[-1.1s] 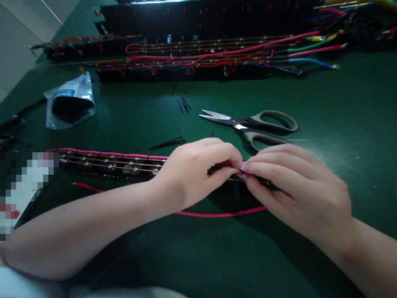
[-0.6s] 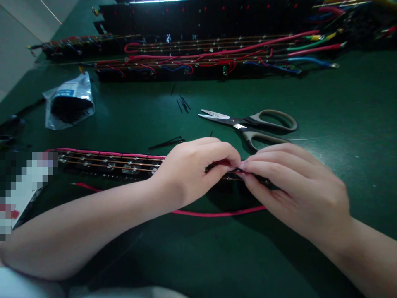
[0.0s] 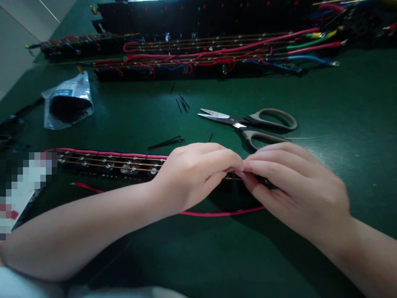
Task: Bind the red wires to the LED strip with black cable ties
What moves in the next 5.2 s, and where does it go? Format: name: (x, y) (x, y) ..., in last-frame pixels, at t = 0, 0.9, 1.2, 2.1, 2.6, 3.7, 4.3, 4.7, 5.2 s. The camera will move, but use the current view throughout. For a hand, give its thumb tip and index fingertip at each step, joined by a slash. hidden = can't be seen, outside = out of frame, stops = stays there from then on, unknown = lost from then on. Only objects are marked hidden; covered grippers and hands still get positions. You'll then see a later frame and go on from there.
black cable tie: (238, 168) (239, 167) (239, 167) (236, 165) (240, 164) (239, 164) (244, 163) (245, 163) (241, 165)
left hand: (226, 162)/(240, 169) (221, 158)/(240, 164) (220, 158)/(241, 163) (225, 159)/(235, 161) (221, 161)/(232, 167) (223, 163)/(233, 161) (228, 169)/(242, 162) (228, 169)/(243, 164) (214, 165)/(222, 176)
right hand: (242, 171)/(240, 170) (244, 169)/(239, 172) (244, 169)/(241, 172) (245, 170)/(238, 172) (249, 170)/(244, 178) (251, 170)/(250, 176) (249, 168)/(250, 172) (248, 166)/(244, 169) (249, 169)/(248, 175)

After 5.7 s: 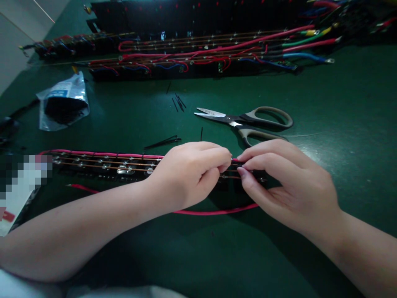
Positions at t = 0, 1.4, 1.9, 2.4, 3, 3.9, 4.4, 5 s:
left hand: (210, 162)/(218, 174) (219, 164)/(231, 169) (221, 171)/(230, 168) (222, 172)/(233, 165) (223, 170)/(234, 163) (234, 177)/(235, 163) (233, 177)/(240, 165) (234, 178)/(236, 166)
right hand: (245, 168)/(244, 175) (243, 167)/(242, 172) (241, 166)/(240, 167) (240, 164)/(239, 163) (245, 167)/(237, 170) (243, 173)/(238, 179) (252, 167)/(240, 172) (252, 164)/(241, 169)

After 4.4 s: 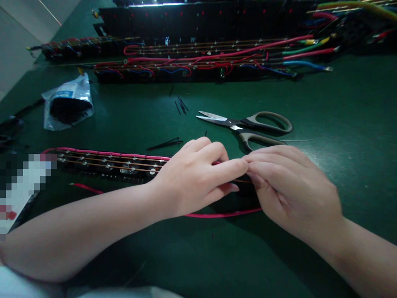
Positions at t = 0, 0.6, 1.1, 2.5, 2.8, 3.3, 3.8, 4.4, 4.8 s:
black LED strip with copper rails: (160, 171) (161, 171) (161, 170) (161, 171) (160, 170) (160, 170) (160, 170) (151, 174) (152, 171)
black cable tie: hidden hidden (245, 165) (251, 165) (249, 165) (245, 164) (247, 165) (241, 173) (248, 168)
left hand: (234, 180)/(241, 168) (235, 181)/(237, 169) (234, 180)/(238, 170) (231, 178)/(238, 171) (232, 180)/(237, 172) (233, 181)/(231, 169) (232, 179)/(236, 165) (233, 191)/(238, 174) (234, 200)/(242, 181)
right hand: (253, 170)/(240, 175) (253, 167)/(242, 172) (253, 166)/(241, 170) (254, 165)/(248, 169) (255, 164)/(246, 170) (254, 164)/(246, 170) (256, 168)/(248, 171) (243, 177)/(243, 175) (244, 179)/(251, 177)

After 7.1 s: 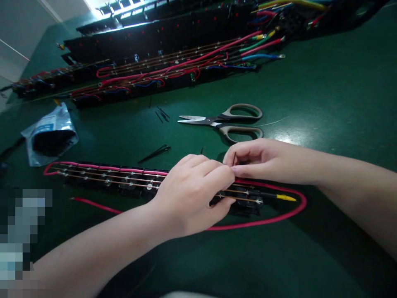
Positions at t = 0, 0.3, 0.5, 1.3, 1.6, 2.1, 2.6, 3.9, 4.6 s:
black LED strip with copper rails: (151, 185) (152, 185) (151, 185) (149, 184) (149, 184) (149, 184) (160, 175) (171, 162) (169, 164)
long red wire: (150, 172) (150, 174) (150, 173) (148, 173) (148, 172) (148, 173) (158, 165) (167, 150) (165, 152)
black cable tie: (236, 160) (235, 160) (235, 160) (229, 173) (229, 172) (228, 173) hidden hidden hidden
left hand: (228, 192)/(223, 191) (227, 193)/(224, 188) (227, 193)/(230, 179) (226, 190)/(227, 180) (226, 190)/(225, 179) (228, 189)/(225, 179) (230, 176)/(226, 159) (14, 268)/outside (32, 246)/(1, 235)
right hand: (227, 177)/(229, 177) (225, 175)/(229, 180) (224, 174)/(231, 179) (220, 171)/(227, 173) (221, 169)/(227, 172) (218, 167)/(228, 172) (223, 162)/(232, 160) (219, 160)/(220, 146) (214, 164)/(219, 147)

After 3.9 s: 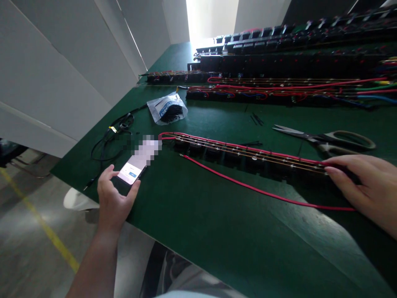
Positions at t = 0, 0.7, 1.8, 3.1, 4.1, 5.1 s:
left hand: (136, 180)/(122, 169) (141, 174)/(126, 158) (153, 158)/(143, 144) stops

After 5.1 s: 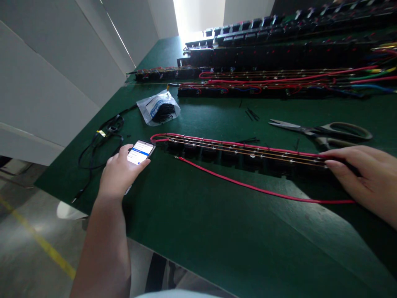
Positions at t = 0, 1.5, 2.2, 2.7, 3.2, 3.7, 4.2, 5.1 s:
left hand: (146, 160)/(133, 145) (147, 159)/(130, 147) (134, 161)/(127, 149) (120, 160)/(120, 148) (118, 161)/(121, 151) (118, 162)/(122, 151) (118, 164)/(123, 152) unknown

